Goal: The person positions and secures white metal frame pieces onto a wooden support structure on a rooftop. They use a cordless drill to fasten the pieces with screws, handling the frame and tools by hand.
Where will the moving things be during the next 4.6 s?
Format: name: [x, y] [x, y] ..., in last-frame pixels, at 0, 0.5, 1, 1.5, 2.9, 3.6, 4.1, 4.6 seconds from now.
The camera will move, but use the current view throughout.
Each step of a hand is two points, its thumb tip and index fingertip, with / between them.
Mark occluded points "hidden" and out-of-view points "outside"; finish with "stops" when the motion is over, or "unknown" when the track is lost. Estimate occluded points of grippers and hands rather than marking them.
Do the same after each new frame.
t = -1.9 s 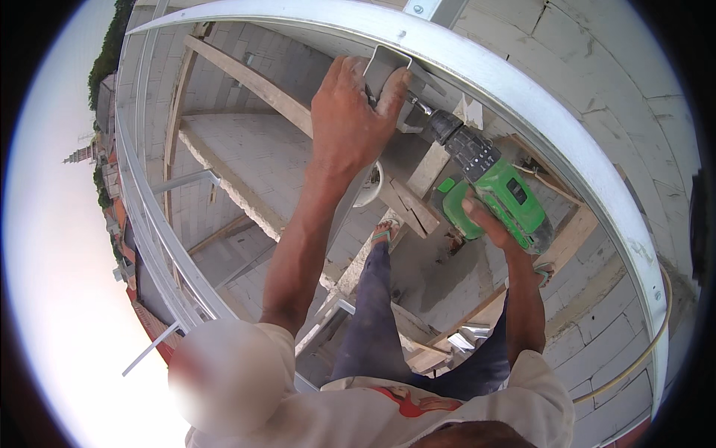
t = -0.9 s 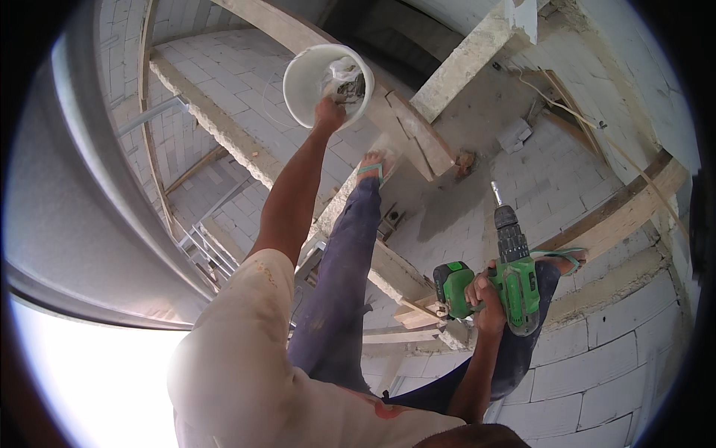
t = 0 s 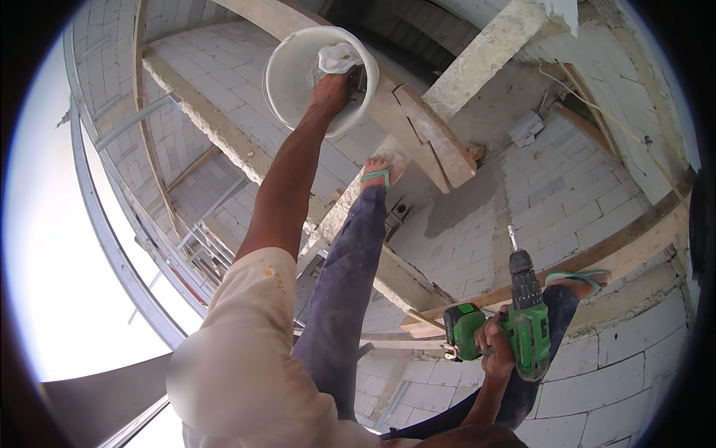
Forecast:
left hand: [350, 85]/[352, 69] [349, 80]/[351, 67] [354, 82]/[351, 68] [347, 95]/[341, 85] [319, 76]/[324, 74] [341, 91]/[342, 84] [343, 92]/[337, 88] [327, 83]/[329, 84]

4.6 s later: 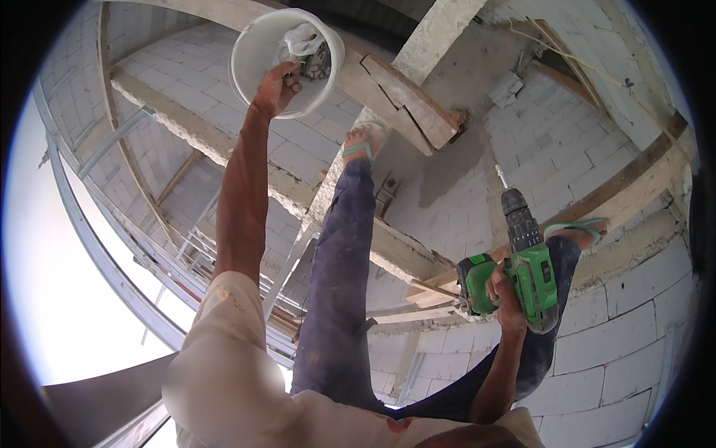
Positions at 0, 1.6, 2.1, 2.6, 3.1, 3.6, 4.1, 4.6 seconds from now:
green cordless drill: [530, 273] [516, 431] outside hidden hidden hidden hidden hidden
left hand: [296, 64]/[298, 65] [569, 144]/[596, 194] unknown
right hand: [494, 274]/[504, 251] [472, 425]/[529, 429] outside unknown

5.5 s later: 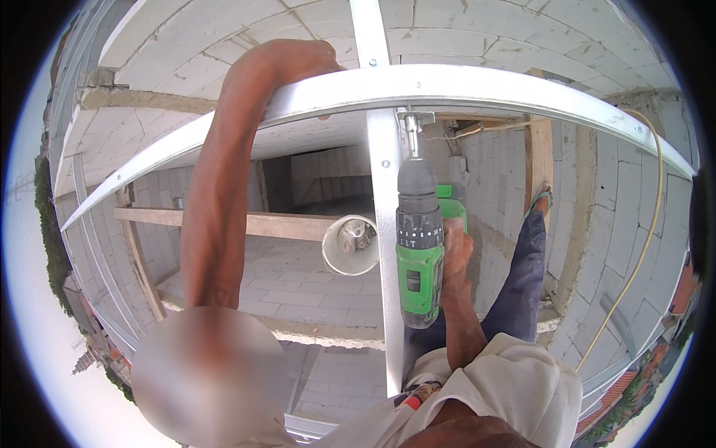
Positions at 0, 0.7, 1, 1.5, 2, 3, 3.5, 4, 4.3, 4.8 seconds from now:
green cordless drill: [421, 251] [417, 241] [434, 251] [502, 274] [529, 308] [533, 336] [514, 326] [497, 308] [467, 253] [442, 234]
small metal screw: hidden hidden hidden hidden [463, 306] [472, 300] [462, 302] [464, 245] [433, 148] [410, 112]
left hand: [332, 87]/[325, 85] [333, 93]/[326, 87] [337, 40]/[316, 57] [351, 246]/[362, 226] [436, 278]/[441, 266] [448, 273]/[459, 275] [451, 270]/[454, 276] [459, 220]/[456, 230] [432, 171]/[435, 168] [460, 262]/[408, 209]
right hand: [435, 224]/[419, 224] [414, 224]/[428, 209] [438, 234]/[440, 219] [512, 249]/[489, 267] [518, 310]/[516, 302] [540, 325]/[521, 323] [521, 312]/[506, 312] [502, 291]/[493, 280] [487, 234]/[469, 224] [462, 204]/[444, 192]

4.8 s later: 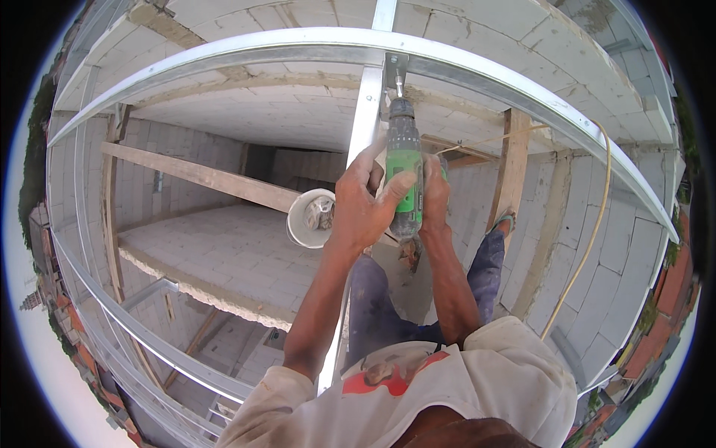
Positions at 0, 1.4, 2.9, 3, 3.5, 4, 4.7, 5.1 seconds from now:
green cordless drill: [404, 175] [392, 190] [394, 180] [390, 175] [421, 226] [490, 263] [487, 282] [502, 281]
small metal screw: hidden hidden hidden hidden hidden [426, 232] [445, 213] [442, 200]
left hand: [416, 177]/[380, 144] [397, 223]/[363, 162] [399, 212]/[367, 154] [399, 210]/[367, 152] [388, 252]/[384, 218] [403, 218]/[405, 220] [429, 208]/[436, 210] [429, 201]/[434, 199]
right hand: [425, 160]/[412, 152] [416, 182]/[393, 184] [416, 164]/[394, 164] [407, 160]/[392, 159] [436, 207]/[414, 213] [477, 257]/[468, 256] [486, 274]/[477, 274] [494, 280]/[486, 274]

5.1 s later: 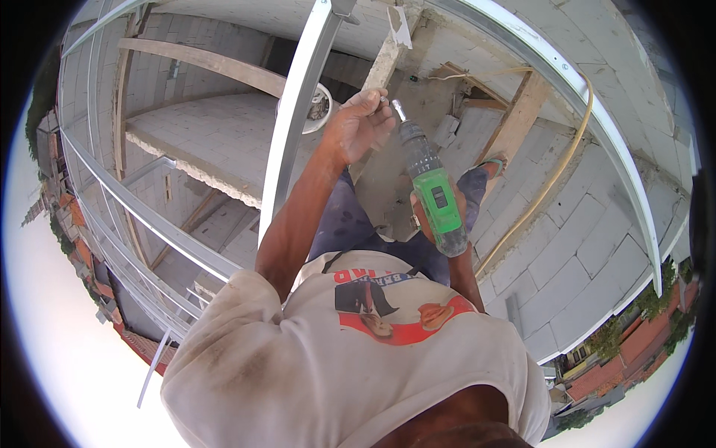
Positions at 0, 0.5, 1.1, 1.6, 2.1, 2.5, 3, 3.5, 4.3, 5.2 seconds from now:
green cordless drill: [434, 195] [435, 196] [446, 182] [443, 117] [435, 61] [431, 59] [446, 70] [444, 75] [446, 67] [457, 96]
small metal screw: [387, 99] [380, 106] [385, 100] [371, 37] [348, 14] [341, 23] [359, 34] [361, 39] [354, 24] [341, 55]
left hand: [371, 96]/[381, 96] [374, 98]/[383, 104] [380, 89]/[386, 100] [364, 41]/[381, 44] [330, 51]/[314, 35] [326, 57]/[322, 41] [328, 31]/[303, 10] [358, 34]/[360, 36] [335, 61]/[307, 41] [303, 106]/[314, 83]
right hand: [423, 190]/[421, 183] [408, 199]/[419, 182] [413, 187]/[422, 170] [409, 127]/[411, 115] [410, 76]/[408, 68] [408, 73]/[403, 67] [437, 87]/[421, 81] [431, 93]/[419, 86] [422, 82]/[414, 72] [423, 115]/[423, 102]

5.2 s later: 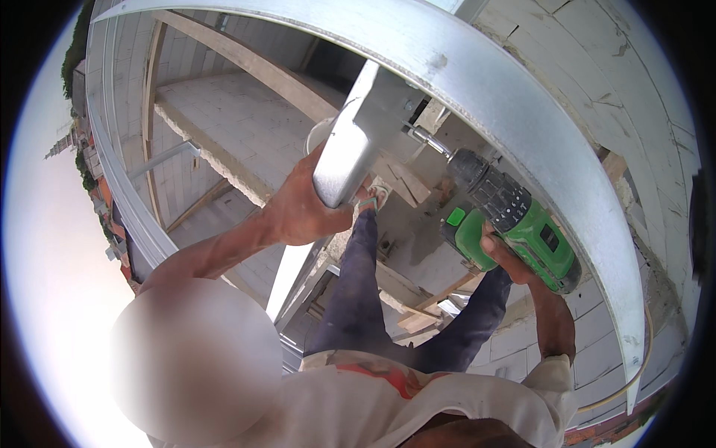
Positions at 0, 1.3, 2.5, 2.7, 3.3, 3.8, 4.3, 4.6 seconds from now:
green cordless drill: [526, 230] [528, 227] [518, 203] [485, 221] [387, 234] [385, 233] [399, 237] [406, 239]
left hand: [345, 205]/[365, 171] [354, 214]/[360, 153] [408, 121]/[391, 80] [440, 187]/[426, 142] [381, 184]/[405, 206] [389, 189]/[399, 211] [411, 201]/[410, 221] [422, 206]/[416, 225]
right hand: [481, 239]/[486, 223] [494, 229]/[495, 215] [491, 203]/[495, 190] [457, 226]/[464, 215] [398, 271]/[416, 229] [508, 321]/[509, 321] [457, 332]/[459, 334] [452, 329]/[446, 340]

